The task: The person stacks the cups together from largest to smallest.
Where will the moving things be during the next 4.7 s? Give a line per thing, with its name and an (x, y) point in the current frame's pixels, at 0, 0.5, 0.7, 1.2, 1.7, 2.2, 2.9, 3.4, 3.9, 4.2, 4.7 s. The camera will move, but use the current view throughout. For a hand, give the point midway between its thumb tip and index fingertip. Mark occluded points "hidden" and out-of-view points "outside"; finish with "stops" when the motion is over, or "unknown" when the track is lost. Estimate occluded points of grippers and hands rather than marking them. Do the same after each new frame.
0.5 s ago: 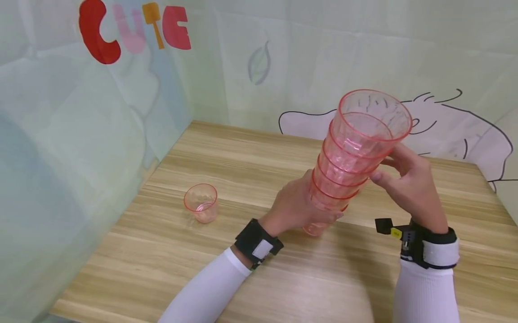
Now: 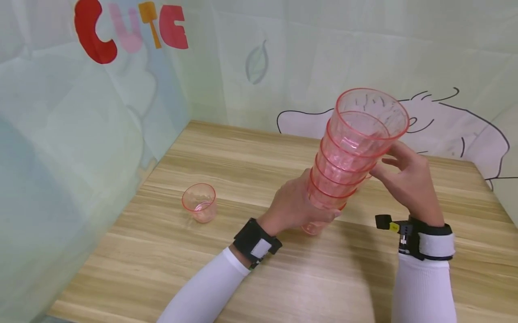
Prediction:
translucent pink plastic cup: hidden hidden hidden hidden hidden hidden (361, 180) (365, 177) (371, 171) (376, 168) (384, 161)
right hand: (356, 150) (353, 152) (352, 153) (350, 157) (347, 160) (347, 166) (348, 175) (352, 169) (356, 162) (360, 157) (367, 148)

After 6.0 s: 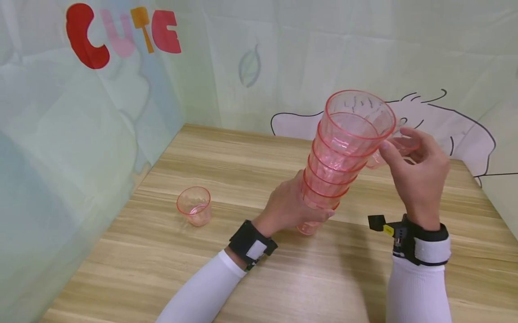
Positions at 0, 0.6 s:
translucent pink plastic cup: (392, 147) (402, 137)
right hand: (379, 136) (392, 133)

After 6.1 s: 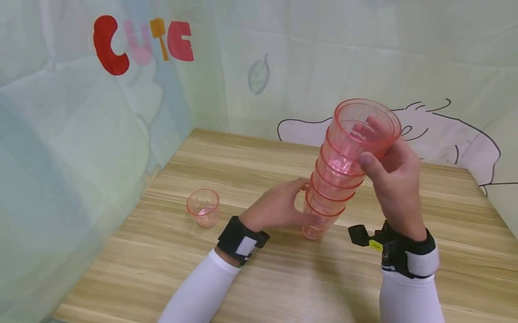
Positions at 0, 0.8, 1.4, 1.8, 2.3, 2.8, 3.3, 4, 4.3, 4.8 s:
left hand: (308, 201) (293, 191) (283, 186) (276, 185) (262, 184) (251, 190) (237, 193) (219, 199) (213, 201) (212, 201)
right hand: (352, 136) (347, 142) (344, 146) (340, 151) (335, 155) stops

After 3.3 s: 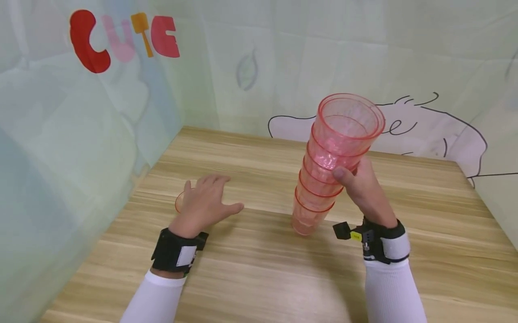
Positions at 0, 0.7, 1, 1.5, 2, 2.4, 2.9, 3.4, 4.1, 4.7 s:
small translucent pink plastic cup: (189, 206) hidden hidden hidden (217, 204) (230, 195) (240, 187) (249, 182) (267, 167) (275, 150)
left hand: (226, 192) (209, 198) (203, 201) (201, 201) (213, 190) (223, 181) (230, 172) (238, 167) (247, 150) (248, 134)

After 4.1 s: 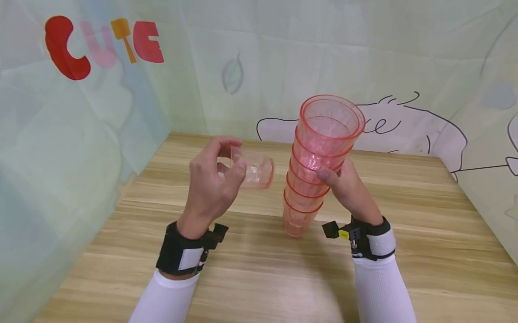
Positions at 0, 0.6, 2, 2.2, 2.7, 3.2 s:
small translucent pink plastic cup: (250, 170) (255, 153) (278, 108) (290, 101) (316, 88) (337, 115)
left hand: (232, 154) (231, 137) (250, 88) (259, 82) (309, 73) (334, 91)

